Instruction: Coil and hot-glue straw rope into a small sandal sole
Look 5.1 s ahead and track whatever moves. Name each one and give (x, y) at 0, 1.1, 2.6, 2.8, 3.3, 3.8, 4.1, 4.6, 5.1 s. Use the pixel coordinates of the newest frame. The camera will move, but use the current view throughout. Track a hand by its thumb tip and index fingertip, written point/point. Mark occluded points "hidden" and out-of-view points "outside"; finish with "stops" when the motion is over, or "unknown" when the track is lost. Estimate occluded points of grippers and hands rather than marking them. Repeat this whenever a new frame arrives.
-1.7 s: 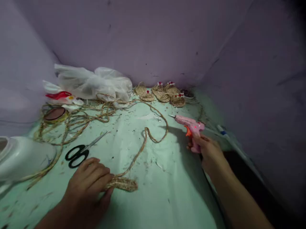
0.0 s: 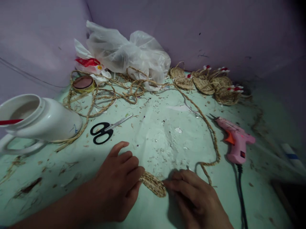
coiled straw rope sole: (150, 181) (144, 181) (147, 181) (146, 181) (142, 178) (143, 180) (143, 179) (144, 186) (144, 186)
left hand: (140, 179)/(144, 178) (138, 182)/(139, 183) (140, 187)/(141, 186) (140, 184)/(141, 183) (136, 186)/(141, 177) (138, 187)/(139, 184) (140, 185)/(141, 181) (124, 163)/(126, 151) (120, 163)/(120, 170)
right hand: (179, 193)/(162, 187) (150, 187)/(145, 180) (149, 184)/(146, 177) (150, 183)/(147, 176) (149, 182)/(147, 176) (148, 180)/(147, 175) (149, 184)/(148, 171) unknown

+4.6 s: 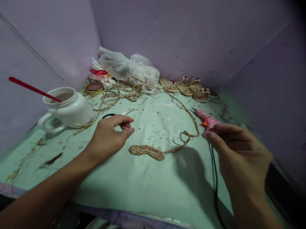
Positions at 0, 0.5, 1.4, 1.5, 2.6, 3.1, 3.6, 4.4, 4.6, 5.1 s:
coiled straw rope sole: (146, 151) (146, 151) (151, 151) (151, 151) (151, 152) (154, 153) (155, 155) (158, 152) (158, 153) (155, 154)
left hand: (134, 129)/(133, 124) (132, 124)/(131, 132) (145, 152)/(148, 149) (146, 152)/(147, 149) (143, 150)/(147, 151) (147, 152)/(148, 151) (145, 156)/(149, 155) (156, 154)/(159, 157) (156, 156)/(158, 158) (153, 159)/(157, 152)

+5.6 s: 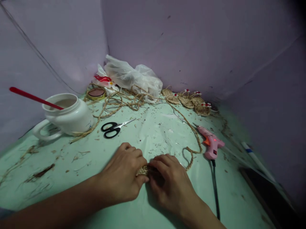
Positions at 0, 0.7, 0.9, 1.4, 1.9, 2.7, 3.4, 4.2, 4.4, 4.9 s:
coiled straw rope sole: (144, 170) (147, 170) (147, 152) (164, 168) (157, 178) (156, 175) (149, 198) (147, 187) (154, 188) (150, 179)
left hand: (144, 175)/(144, 175) (144, 171)/(144, 173) (141, 155)/(141, 154) (156, 155)/(151, 149) (168, 179)/(154, 175) (164, 183)/(154, 180) (167, 192)/(154, 191) (163, 177)/(157, 185) (166, 175)/(162, 172) (160, 162)/(160, 160)
right hand: (152, 175)/(146, 170) (156, 174)/(151, 165) (188, 153)/(191, 143) (177, 160)/(170, 153) (180, 157)/(164, 162) (181, 161)/(176, 151) (171, 168)/(163, 166) (170, 173)/(161, 173) (170, 168)/(165, 163) (209, 148)/(204, 146)

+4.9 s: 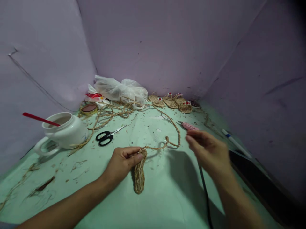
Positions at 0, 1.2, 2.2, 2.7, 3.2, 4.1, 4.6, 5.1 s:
pink hot glue gun: (192, 129) (195, 134) (182, 150) (182, 149) (180, 151) (180, 151) (178, 153) (176, 155)
coiled straw rope sole: (140, 172) (133, 163) (136, 166) (136, 167) (138, 166) stops
left hand: (146, 155)/(148, 155) (140, 146)/(141, 143) (143, 155)/(145, 150) (141, 155)/(145, 149) (142, 150)/(143, 148) (143, 151)/(144, 147) (141, 148)/(141, 145) (140, 148)/(140, 144)
right hand: (185, 137)/(184, 137) (193, 146)/(186, 136) (181, 162)/(176, 164) (182, 162)/(179, 166) (179, 163)/(176, 168) (180, 163)/(181, 170) (179, 167)/(181, 173) (176, 169)/(183, 176)

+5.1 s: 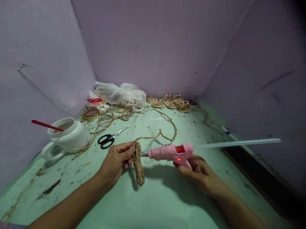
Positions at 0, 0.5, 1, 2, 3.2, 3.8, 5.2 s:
pink hot glue gun: (175, 154) (174, 156) (174, 155) (175, 155) (176, 163) (191, 124) (190, 132)
coiled straw rope sole: (138, 165) (138, 164) (138, 164) (138, 165) (136, 163) (135, 172) (138, 171)
left hand: (139, 148)/(140, 145) (139, 148)/(140, 145) (139, 148)/(140, 144) (140, 148)/(140, 146) (138, 146)/(138, 144) (140, 152)/(137, 153) (142, 154)/(138, 157)
right hand: (175, 167)/(183, 174) (175, 169)/(180, 175) (176, 168)/(170, 171) (175, 167)/(179, 173) (180, 176)/(185, 179) (187, 125)/(186, 126) (149, 156)/(147, 158)

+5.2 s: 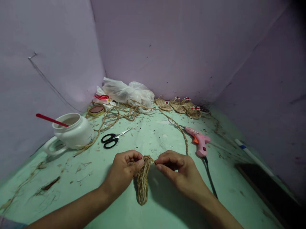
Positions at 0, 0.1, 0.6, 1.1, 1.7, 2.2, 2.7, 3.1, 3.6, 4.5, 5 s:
coiled straw rope sole: (143, 180) (143, 180) (145, 176) (144, 171) (147, 165) (148, 173) (152, 173) (151, 174) (149, 172) (144, 173) (144, 172)
left hand: (149, 162)/(144, 164) (149, 162)/(143, 163) (147, 157)/(142, 159) (146, 154)/(140, 155) (145, 155)/(139, 157) (145, 175)/(149, 171) (146, 173)/(151, 173) (145, 176)/(150, 175) (145, 177)/(147, 173) (138, 177)/(144, 174) (141, 176)/(144, 175)
right hand: (156, 165)/(154, 166) (156, 166)/(153, 166) (154, 169)/(150, 170) (152, 172)/(145, 177) (149, 181)/(148, 169) (156, 180)/(151, 169) (163, 179)/(157, 169) (157, 178)/(151, 165) (155, 177)/(151, 170) (154, 177)/(148, 173) (152, 175)/(146, 173)

